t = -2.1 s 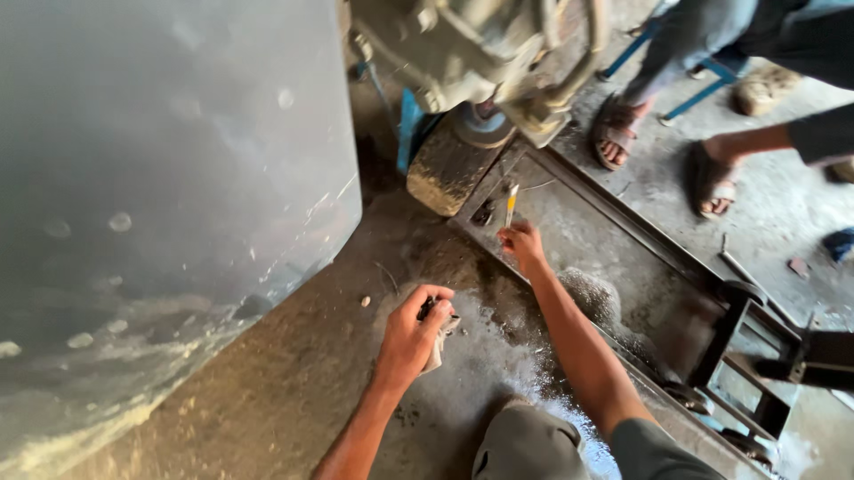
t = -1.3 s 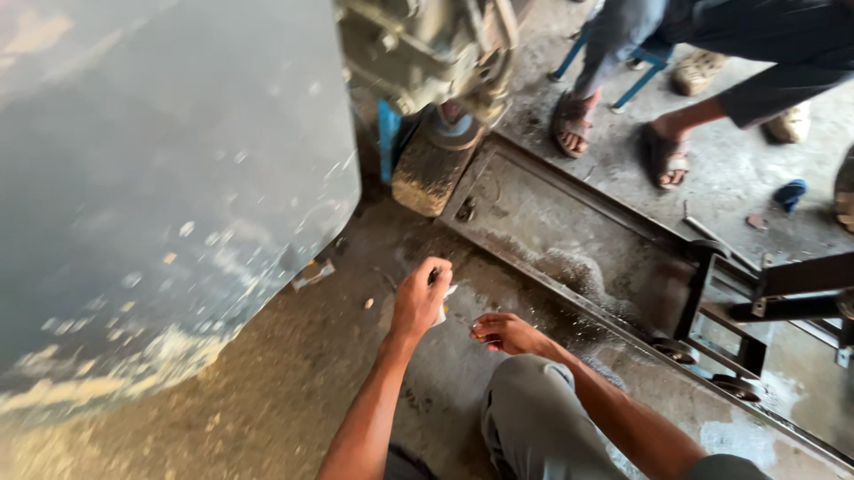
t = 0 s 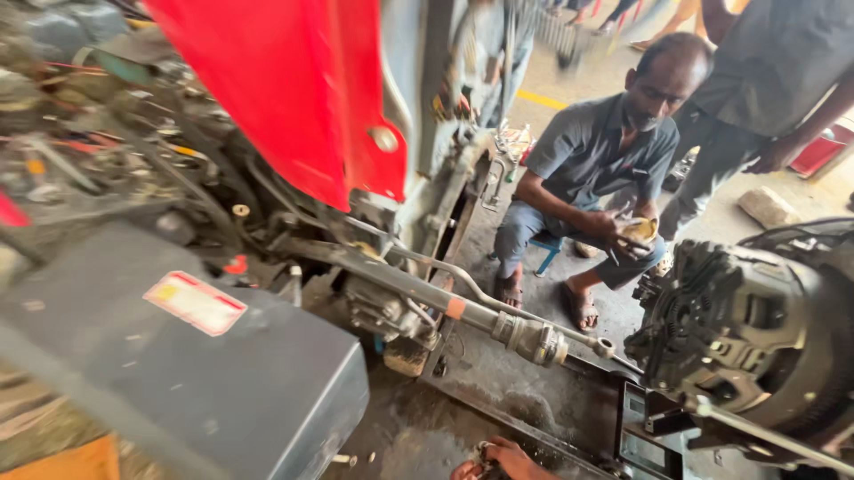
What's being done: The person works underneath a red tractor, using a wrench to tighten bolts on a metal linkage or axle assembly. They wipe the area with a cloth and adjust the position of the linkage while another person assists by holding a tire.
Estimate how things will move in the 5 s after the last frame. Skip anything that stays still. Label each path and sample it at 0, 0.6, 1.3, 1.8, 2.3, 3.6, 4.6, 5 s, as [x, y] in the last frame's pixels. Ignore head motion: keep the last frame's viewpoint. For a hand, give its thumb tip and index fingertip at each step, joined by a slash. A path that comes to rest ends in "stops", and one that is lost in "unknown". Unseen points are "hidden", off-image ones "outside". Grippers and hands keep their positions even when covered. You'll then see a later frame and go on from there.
dirty white rag: [483, 460] [556, 476] [694, 433] [655, 453] outside outside outside outside
left hand: [460, 420]/[470, 421] outside outside [648, 433]/[692, 446] outside outside outside outside
right hand: [483, 433]/[478, 435] [569, 474]/[549, 451] [717, 434]/[696, 410] [680, 470]/[678, 412] outside outside outside outside

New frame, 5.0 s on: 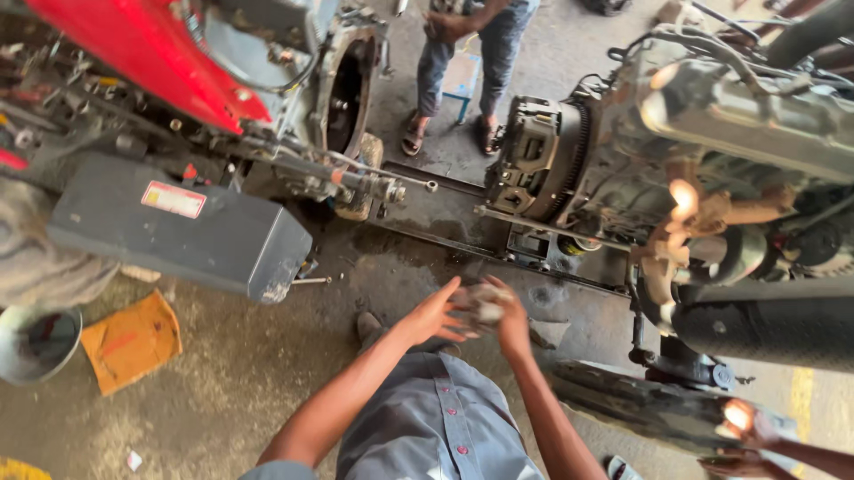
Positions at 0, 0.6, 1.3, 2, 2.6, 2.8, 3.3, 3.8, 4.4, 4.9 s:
dirty white rag: [479, 305] [316, 194] [340, 171] [335, 155] stops
thin metal pipe with ring end: [376, 169] [376, 169] [412, 160] [398, 155] stops
thick metal shaft with coupling and orange mark: [340, 176] [340, 176] [404, 171] [397, 177] [391, 176] [389, 175] [393, 175] stops
left hand: [454, 285]/[464, 295] [316, 191]/[311, 174] [347, 169]/[349, 153] [346, 151]/[340, 146] stops
right hand: [495, 297]/[493, 279] [412, 269]/[411, 264] [365, 161]/[369, 155] [352, 147]/[365, 159] stops

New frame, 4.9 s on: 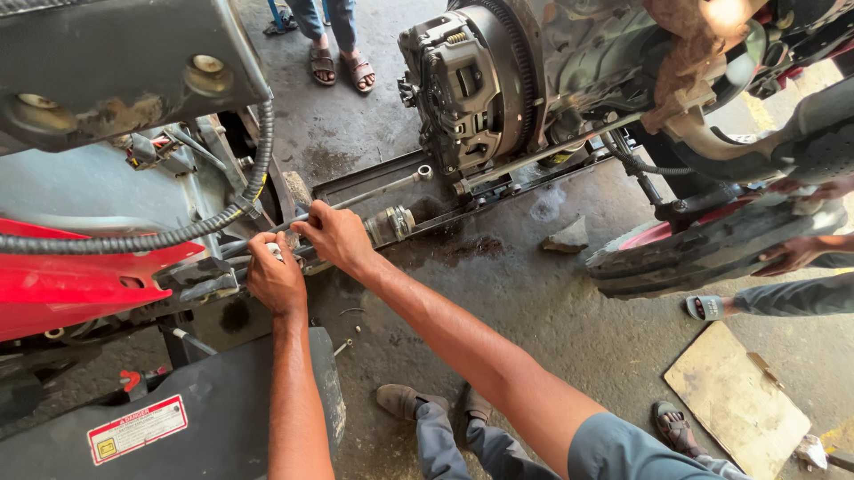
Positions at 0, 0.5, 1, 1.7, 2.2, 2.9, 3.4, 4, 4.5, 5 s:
dirty white rag: [274, 251] [274, 250] [273, 250] [273, 245] [279, 244] [276, 240] [281, 245] [283, 243] [285, 242] [292, 246]
thick metal shaft with coupling and orange mark: [375, 231] [375, 230] [373, 228] [376, 222] [380, 223] [345, 234] stops
right hand: [292, 224]/[317, 227] [293, 225]/[315, 230] [292, 224]/[311, 227] [294, 218]/[316, 222] [295, 218]/[317, 220] [456, 162]/[458, 133] [460, 157]/[460, 125] [472, 149]/[465, 121] [469, 138]/[467, 115] [457, 145]/[460, 118]

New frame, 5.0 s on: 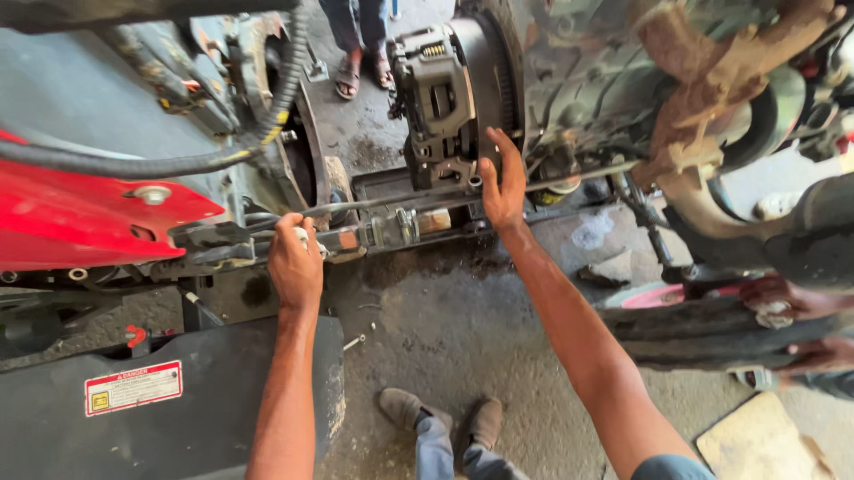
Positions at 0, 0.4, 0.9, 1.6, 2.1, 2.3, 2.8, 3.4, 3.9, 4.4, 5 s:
dirty white rag: [304, 237] [313, 264] [361, 264] [368, 267] [354, 270] [340, 271] [340, 274] [339, 265] [340, 259] [336, 249] [352, 251]
thin metal pipe with ring end: [380, 201] [373, 202] [373, 202] [386, 188] [369, 197] [369, 197] [369, 197] [369, 197] [369, 197] [358, 174] [363, 188]
thick metal shaft with coupling and orange mark: [360, 236] [351, 234] [344, 231] [348, 219] [346, 220] [351, 226] [357, 230] [356, 230] [356, 222] [352, 212] [358, 216]
long bent metal pipe: [560, 180] [560, 180] [560, 180] [560, 180] [560, 180] [500, 196] [500, 200] [499, 192] [526, 181] stops
left hand: [310, 221]/[296, 217] [304, 245]/[302, 237] [323, 222]/[328, 224] [339, 236]/[336, 235] [307, 234]/[332, 241] [294, 230]/[317, 259] [298, 229]/[321, 260] [299, 228]/[317, 240] [304, 212]/[317, 226] [297, 203]/[314, 220] [302, 210]/[325, 221]
right hand: [485, 160]/[493, 132] [484, 156]/[488, 136] [401, 200]/[388, 192] [382, 200]/[385, 192] [465, 198]/[464, 193] [519, 206]/[502, 225] [508, 191]/[497, 211] [506, 186]/[495, 208] [433, 197]/[448, 200] [383, 194]/[397, 176] [381, 196]/[378, 175]

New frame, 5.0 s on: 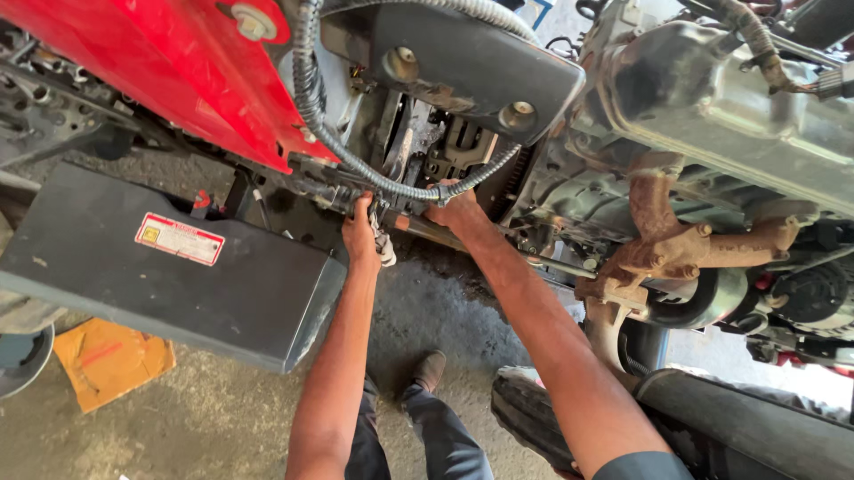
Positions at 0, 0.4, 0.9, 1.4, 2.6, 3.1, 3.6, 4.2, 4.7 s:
dirty white rag: [383, 244] [385, 245] [360, 246] [315, 240] [323, 240] [339, 239] [340, 244] hidden hidden
thin metal pipe with ring end: [416, 203] [411, 199] [395, 202] [385, 212] hidden hidden hidden hidden hidden
thick metal shaft with coupling and orange mark: [402, 221] [402, 228] [393, 228] [404, 243] [433, 237] hidden hidden [418, 227] [421, 226]
left hand: [366, 196]/[375, 211] [366, 201]/[368, 212] [336, 205]/[339, 210] [301, 228]/[300, 216] [310, 237]/[304, 231] [324, 239]/[317, 225] [323, 246]/[326, 237] [369, 218]/[403, 200] [381, 209]/[400, 186]
right hand: [425, 216]/[431, 198] [427, 219]/[435, 200] [412, 219]/[430, 211] [351, 231]/[342, 204] [353, 220]/[367, 204] unknown

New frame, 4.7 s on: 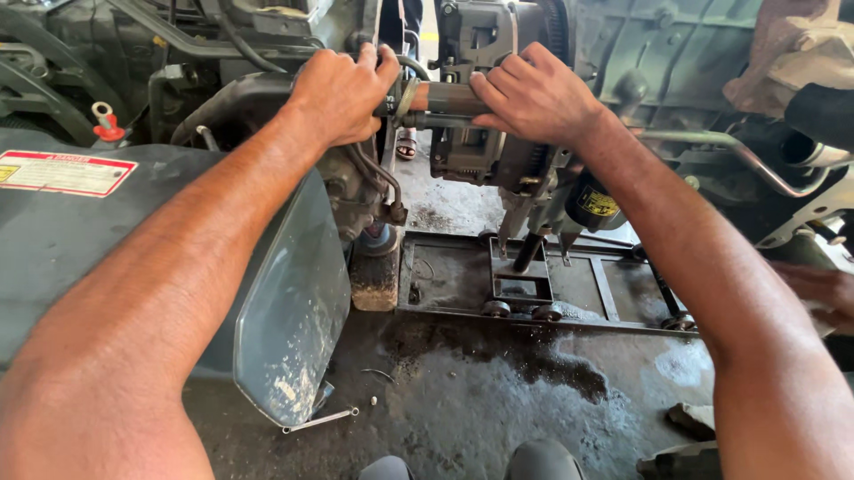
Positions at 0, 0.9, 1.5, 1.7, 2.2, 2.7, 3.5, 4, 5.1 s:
thick metal shaft with coupling and orange mark: [427, 97] [427, 102] [431, 98] [427, 98] [443, 102] [438, 102] [433, 103] [434, 106] [445, 100]
long bent metal pipe: [640, 133] [640, 133] [640, 133] [640, 133] [640, 133] [640, 133] [615, 132] [603, 140] [602, 134]
left hand: [370, 119]/[383, 48] [380, 129]/[389, 42] [394, 132]/[408, 85] [394, 129]/[406, 80] [403, 112]/[403, 87] [389, 115]/[408, 83] [389, 134]/[401, 85] [389, 119]/[408, 78] [414, 118]/[417, 82]
right hand: [479, 124]/[479, 75] [478, 125]/[477, 84] [479, 126]/[478, 82] [479, 128]/[480, 81] [481, 121]/[486, 84] [492, 121]/[506, 90] [490, 128]/[484, 120] [496, 140]/[497, 132] [488, 139]/[491, 132]

